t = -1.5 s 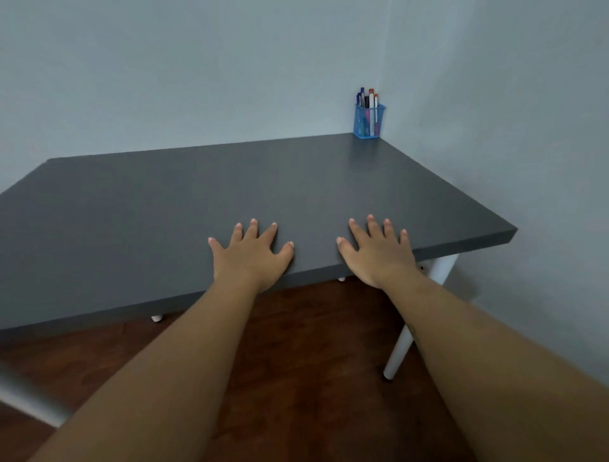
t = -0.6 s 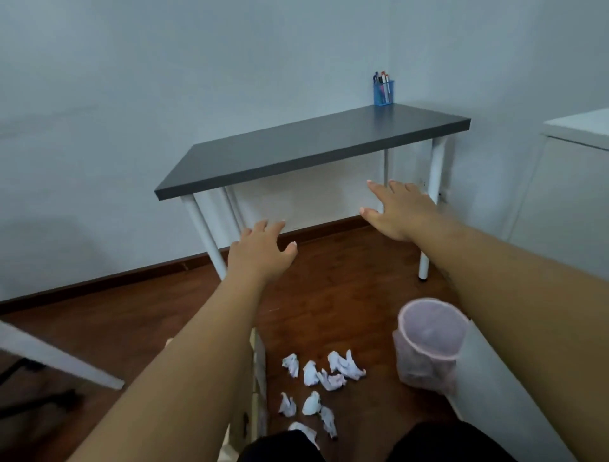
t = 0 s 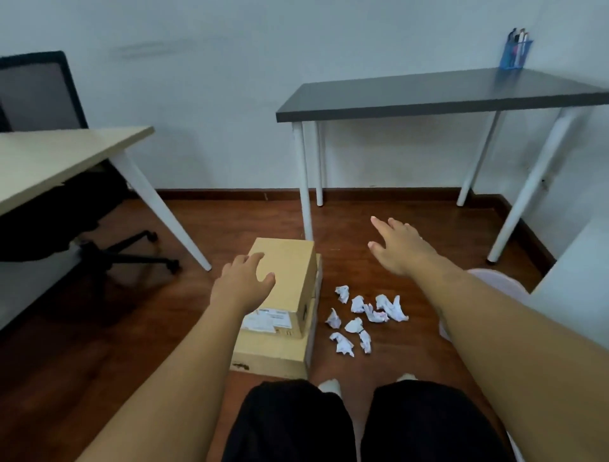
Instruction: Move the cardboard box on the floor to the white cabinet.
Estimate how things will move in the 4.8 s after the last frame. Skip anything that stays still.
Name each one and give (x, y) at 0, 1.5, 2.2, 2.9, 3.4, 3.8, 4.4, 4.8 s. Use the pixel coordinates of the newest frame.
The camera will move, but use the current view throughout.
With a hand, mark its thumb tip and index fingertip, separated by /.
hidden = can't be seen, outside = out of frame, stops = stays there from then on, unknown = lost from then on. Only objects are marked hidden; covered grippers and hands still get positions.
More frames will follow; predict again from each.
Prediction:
long cardboard box with shipping labels: (282, 284) (266, 280) (270, 277) (266, 269) (291, 187) (375, 75) outside hidden
left hand: (272, 272)/(261, 252) (241, 300)/(224, 294) (246, 297)/(234, 300) (237, 270)/(235, 267) (253, 188)/(253, 179) (319, 74)/(319, 57) outside outside
right hand: (370, 241)/(374, 215) (287, 298)/(297, 294) (285, 297)/(298, 297) (286, 274)/(299, 270) (319, 198)/(332, 189) (427, 81)/(463, 62) unknown

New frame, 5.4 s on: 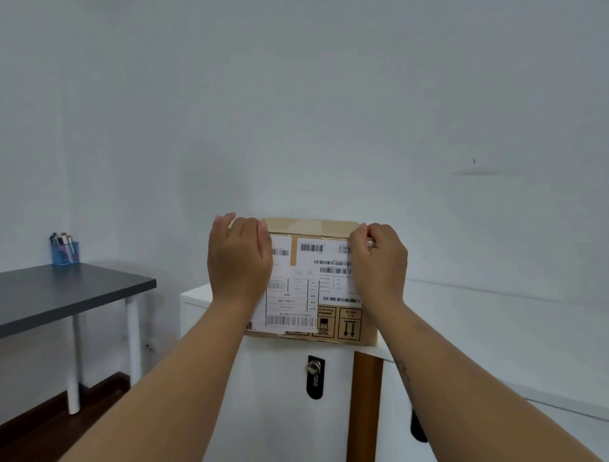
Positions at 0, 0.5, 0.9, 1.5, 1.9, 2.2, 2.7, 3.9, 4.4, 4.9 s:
long cardboard box with shipping labels: (306, 279) (294, 262) (290, 255) (288, 256) (292, 255) (313, 247) (313, 247) hidden hidden hidden
left hand: (256, 224)/(255, 238) (256, 217)/(259, 226) (250, 214)/(257, 220) (255, 213)/(260, 222) (200, 235)/(191, 223) (102, 226)/(92, 204) outside unknown
right hand: (362, 228)/(359, 247) (332, 221)/(330, 233) (310, 221)/(315, 230) (313, 222)/(318, 229) (312, 226)/(323, 225) (243, 227)/(249, 210) outside unknown

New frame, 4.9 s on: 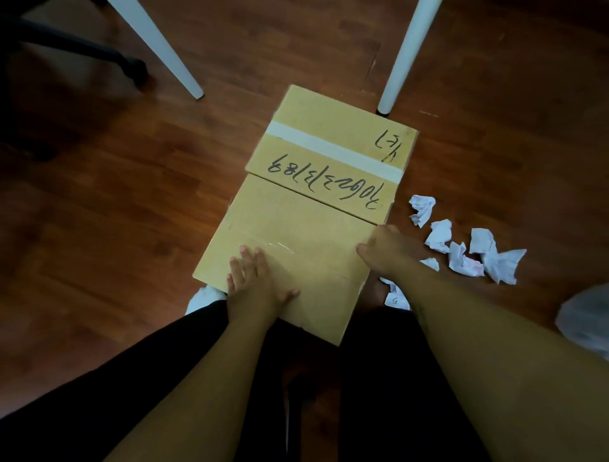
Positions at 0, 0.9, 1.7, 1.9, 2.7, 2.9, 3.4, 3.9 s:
cardboard box with a row of handling symbols: (290, 257) (256, 264) (224, 257) (218, 257) (180, 237) (146, 203) hidden hidden
left hand: (298, 285)/(253, 246) (244, 309)/(234, 307) (202, 312)/(195, 304) (185, 309)/(172, 299) (131, 274)/(136, 267) (63, 231)/(77, 218) unknown
right hand: (358, 243)/(374, 239) (328, 265)/(341, 251) (285, 258)/(297, 248) (271, 258)/(284, 245) (239, 196)/(247, 179) (228, 158)/(234, 149) unknown

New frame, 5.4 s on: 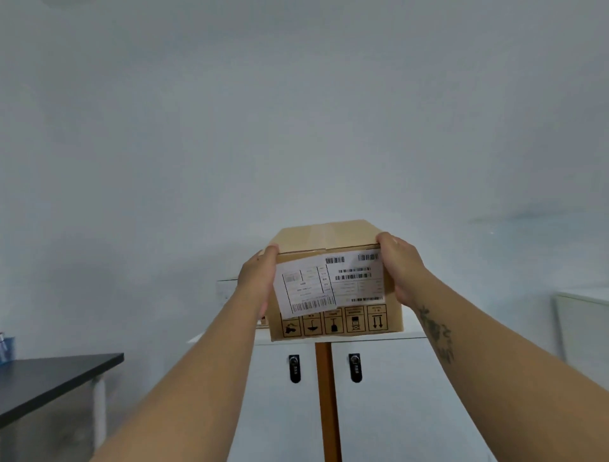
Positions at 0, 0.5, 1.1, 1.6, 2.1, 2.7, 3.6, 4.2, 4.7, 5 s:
cardboard box with a row of handling symbols: (333, 281) (341, 326) (329, 315) (320, 301) (317, 301) (311, 293) (309, 291) (316, 290) stops
left hand: (271, 246)/(284, 257) (297, 287)/(292, 285) (291, 280)/(292, 284) (288, 273)/(281, 277) (286, 275)/(285, 274) (286, 272)/(285, 276) (285, 274)/(284, 279) (292, 274)/(288, 266) (245, 289)/(238, 277) (174, 312)/(161, 296)
right hand: (381, 239)/(374, 250) (396, 287)/(392, 286) (370, 269)/(377, 271) (358, 265)/(359, 270) (355, 266)/(356, 270) (350, 265)/(351, 269) (334, 276)/(339, 276) (332, 271)/(333, 255) (286, 283)/(287, 263) (225, 300)/(228, 276)

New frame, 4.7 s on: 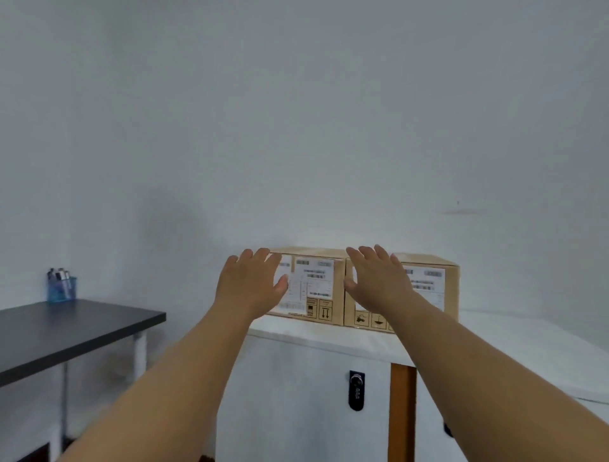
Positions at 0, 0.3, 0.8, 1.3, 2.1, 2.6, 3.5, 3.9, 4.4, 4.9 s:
left hand: (285, 273)/(277, 254) (177, 295)/(165, 266) outside unknown
right hand: (345, 274)/(349, 244) (253, 286)/(263, 251) outside/(40, 321) outside unknown

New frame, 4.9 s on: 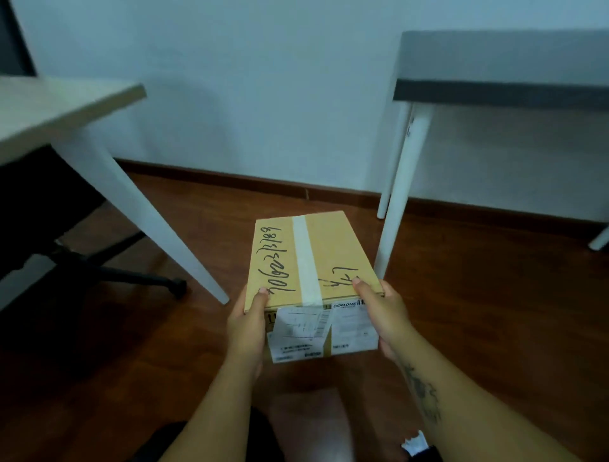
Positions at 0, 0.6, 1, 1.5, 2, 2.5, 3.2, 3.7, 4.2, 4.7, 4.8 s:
cardboard box with white tape and handwriting: (312, 284) outside hidden hidden hidden hidden hidden hidden hidden hidden hidden
left hand: (263, 292)/(267, 284) outside unknown
right hand: (355, 281)/(355, 276) outside unknown

